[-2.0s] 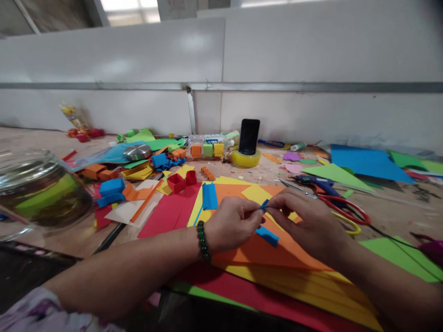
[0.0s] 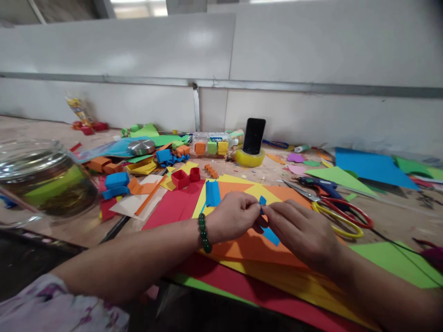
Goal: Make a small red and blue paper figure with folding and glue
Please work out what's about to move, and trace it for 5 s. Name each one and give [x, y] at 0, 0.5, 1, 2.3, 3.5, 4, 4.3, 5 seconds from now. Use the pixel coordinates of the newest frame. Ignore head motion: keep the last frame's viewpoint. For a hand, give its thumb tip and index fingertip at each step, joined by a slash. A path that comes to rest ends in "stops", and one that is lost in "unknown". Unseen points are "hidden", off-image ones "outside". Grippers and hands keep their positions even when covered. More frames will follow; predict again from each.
small folded blue paper piece: [262, 203] [269, 207] [274, 217] [269, 215] [268, 219] stops
left hand: [260, 208]/[265, 221] [276, 205]/[265, 217] [274, 216]/[269, 229] [280, 207]/[270, 217] [266, 215]/[268, 224] [277, 231]/[272, 232] [276, 219]/[266, 225] [285, 210]/[271, 221]
right hand: [273, 220]/[262, 214] [289, 202]/[281, 203] [273, 220]/[276, 226] [276, 212]/[276, 225] [272, 214]/[275, 224] [269, 222]/[274, 228] [278, 211]/[270, 219] [277, 213]/[279, 227]

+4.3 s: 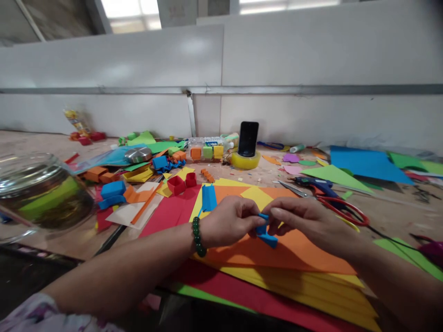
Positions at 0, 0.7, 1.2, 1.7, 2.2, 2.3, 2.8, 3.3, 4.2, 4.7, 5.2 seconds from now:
small folded blue paper piece: [262, 222] [263, 221] [265, 218] [265, 214] [263, 206] [263, 205] [265, 206] [262, 208] [261, 211] stops
left hand: [270, 221]/[261, 227] [276, 212]/[265, 223] [275, 208]/[266, 221] [270, 225]/[266, 203] [261, 217]/[257, 204] [261, 216]/[258, 207] [264, 217]/[264, 213] [261, 217]/[264, 217] [260, 222]/[264, 232] [261, 220]/[267, 227] [257, 222]/[265, 227]
right hand: [270, 213]/[264, 222] [269, 215]/[273, 229] [270, 216]/[267, 215] [269, 206]/[268, 211] [270, 204]/[274, 209] [269, 207]/[270, 207] [268, 210]/[270, 218] [268, 212]/[266, 213] [267, 215]/[266, 221] [265, 217]/[264, 221] [265, 227]/[259, 223]

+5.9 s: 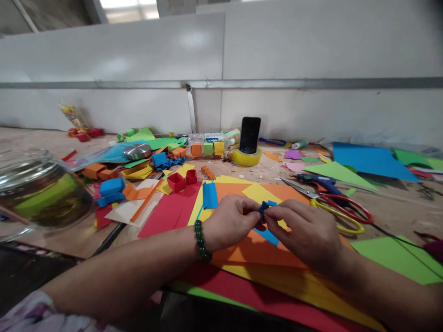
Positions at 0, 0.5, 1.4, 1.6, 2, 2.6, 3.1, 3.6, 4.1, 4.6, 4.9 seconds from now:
small folded blue paper piece: [265, 209] [261, 208] [262, 206] [263, 206] [262, 204] [261, 196] [259, 196] [268, 194] [264, 195] [255, 200] [256, 202]
left hand: [261, 217]/[273, 226] [258, 215]/[270, 221] [263, 209]/[264, 188] [263, 211]/[259, 184] [265, 206]/[263, 189] [272, 205]/[266, 205] [266, 208]/[258, 203] [269, 204]/[264, 192] [258, 202]/[265, 197] [256, 208]/[256, 204] [256, 213]/[257, 209]
right hand: [268, 215]/[267, 217] [268, 224]/[261, 217] [263, 205]/[266, 216] [262, 208]/[264, 216] [262, 205]/[264, 215] [268, 209]/[266, 202] [276, 203]/[274, 197] [278, 198]/[275, 189] [275, 201]/[268, 191] [267, 198]/[260, 193] [265, 206]/[261, 199]

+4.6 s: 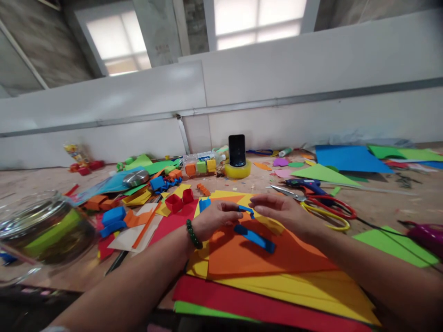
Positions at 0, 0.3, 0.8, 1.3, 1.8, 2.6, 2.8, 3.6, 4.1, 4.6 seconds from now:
small folded blue paper piece: [246, 210] [247, 213] [248, 212] [249, 211] [249, 211] [245, 210] [246, 209] [238, 219] stops
left hand: [247, 218]/[248, 214] [248, 223]/[248, 219] [253, 216]/[247, 210] [251, 216]/[246, 214] [248, 214]/[247, 210] [248, 214]/[246, 211] [248, 213]/[247, 212] [191, 161]/[194, 154] [182, 188]/[177, 185] [181, 204]/[175, 186]
right hand: [254, 207]/[249, 204] [253, 215]/[251, 209] [253, 213]/[252, 212] [253, 213]/[251, 205] [251, 219]/[248, 203] [253, 213]/[251, 212] [252, 214]/[251, 215] [265, 196]/[262, 194] [254, 207]/[252, 204] [257, 204]/[255, 201]

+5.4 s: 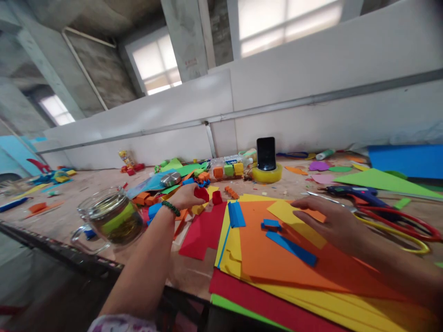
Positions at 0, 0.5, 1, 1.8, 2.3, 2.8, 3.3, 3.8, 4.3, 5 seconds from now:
red paper box: [201, 194] [252, 231] stops
orange accordion-folded paper strip: [231, 193] [231, 193] [249, 193] [295, 195] [290, 168] [282, 165] [287, 167] [298, 160] [288, 164] [280, 160]
dark blue hot glue gun: [354, 195] [354, 195] [354, 195] [354, 195] [354, 195] [351, 194] [360, 192] [407, 142] [433, 138] [399, 157]
left hand: [206, 202]/[202, 196] [254, 240]/[247, 219] unknown
right hand: [295, 210]/[291, 207] [294, 209]/[291, 206] [320, 188]/[317, 188] [317, 204]/[315, 197] [378, 183]/[381, 181] [371, 203]/[377, 202] [371, 192]/[376, 190] [400, 150]/[393, 157] [392, 174]/[405, 171] [373, 170]/[361, 181]

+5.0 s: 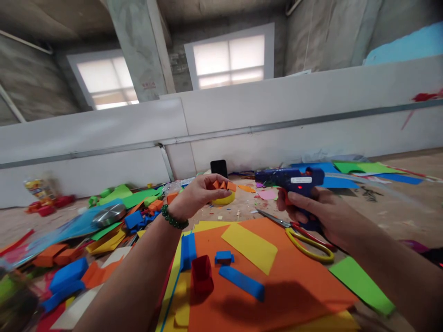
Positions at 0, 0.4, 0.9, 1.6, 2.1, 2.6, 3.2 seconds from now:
dark blue hot glue gun: [296, 183] [292, 193] [291, 195] [292, 195] stops
left hand: [233, 192]/[229, 188] [235, 195]/[234, 191] [239, 196]/[237, 191] stops
right hand: [284, 194]/[281, 202] [274, 207]/[276, 208] [273, 209]/[269, 202] [273, 208]/[269, 202] [275, 207]/[273, 204] [275, 205]/[277, 208] [274, 208]/[269, 199]

